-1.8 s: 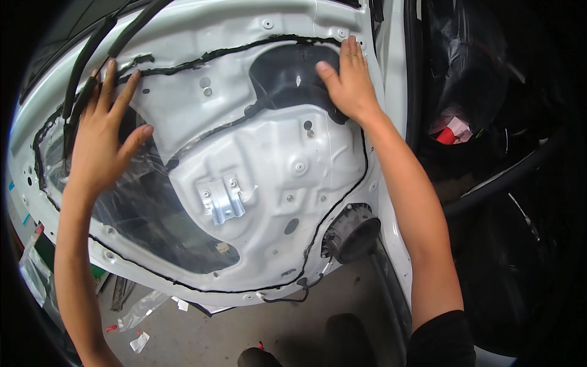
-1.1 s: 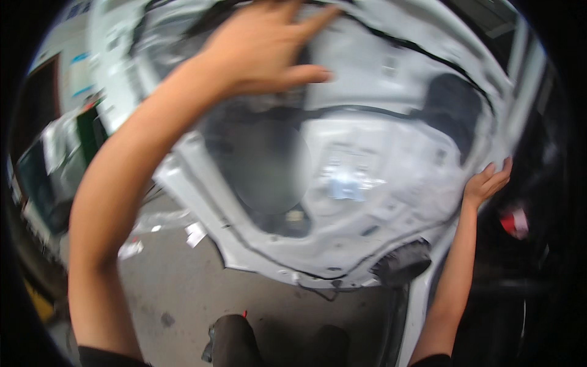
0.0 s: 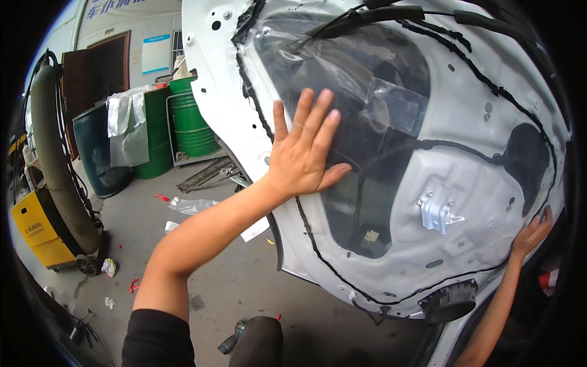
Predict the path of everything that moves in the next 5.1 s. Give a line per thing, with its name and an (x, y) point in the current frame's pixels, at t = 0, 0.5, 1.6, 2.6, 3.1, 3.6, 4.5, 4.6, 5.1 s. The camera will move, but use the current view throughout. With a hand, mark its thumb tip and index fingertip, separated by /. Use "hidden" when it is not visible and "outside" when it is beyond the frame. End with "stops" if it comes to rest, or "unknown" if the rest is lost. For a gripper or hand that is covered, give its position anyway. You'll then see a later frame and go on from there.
black wiring lead with white connectors: (371, 317) (371, 317) (371, 317) (371, 317) (371, 317) (371, 317) (371, 317) (371, 317) (372, 335)
left hand: (350, 181)/(344, 120) (329, 95)/(273, 13) (340, 155)/(334, 109) (340, 193)/(331, 154) (341, 193)/(333, 152) (335, 192)/(329, 151) (334, 198)/(330, 160) (332, 218)/(335, 194) (353, 328)/(355, 330)
right hand: (540, 217)/(549, 207) (544, 219)/(553, 209) (526, 242)/(534, 230) (297, 304)/(312, 310) (383, 300)/(386, 311) (431, 282)/(423, 301) (499, 268)/(486, 283) (487, 281)/(470, 295) (355, 344)/(364, 336)

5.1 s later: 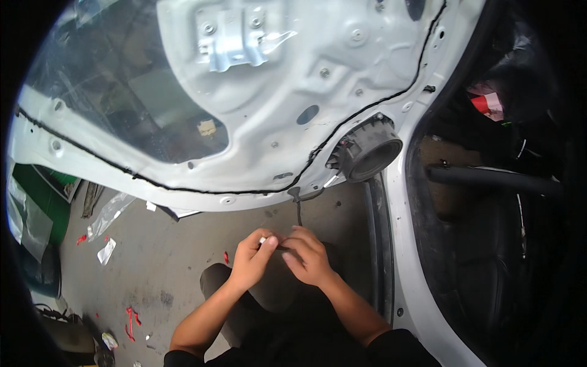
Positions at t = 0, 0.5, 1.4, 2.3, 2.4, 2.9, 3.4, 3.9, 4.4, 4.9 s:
black wiring lead with white connectors: (295, 231) (291, 233) (278, 209) stops
left hand: (268, 236)/(275, 236) (261, 241)/(265, 240) (217, 264)/(212, 236) (43, 275)/(60, 238) (37, 278)/(54, 253) unknown
right hand: (287, 249)/(289, 236) (314, 190)/(319, 180) (448, 53)/(466, 63) outside outside/(464, 9) (214, 12)/(256, 32) outside (320, 248)/(320, 233) (368, 312)/(376, 313) (377, 332)/(387, 335)

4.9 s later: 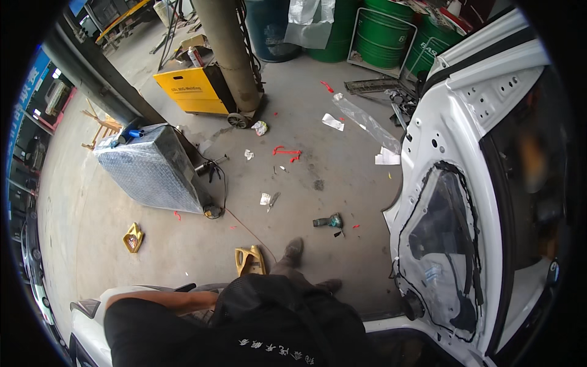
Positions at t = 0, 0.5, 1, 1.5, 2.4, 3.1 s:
left hand: (247, 301)/(246, 300) (287, 285)/(286, 277) (307, 291)/(310, 295) (281, 263)/(282, 260) (245, 273)/(244, 271) (327, 197)/(331, 191)
right hand: (354, 313)/(347, 317) (365, 305)/(359, 311) (366, 292)/(361, 299) (349, 318)/(358, 311) (251, 303)/(244, 290) (299, 253)/(294, 242)

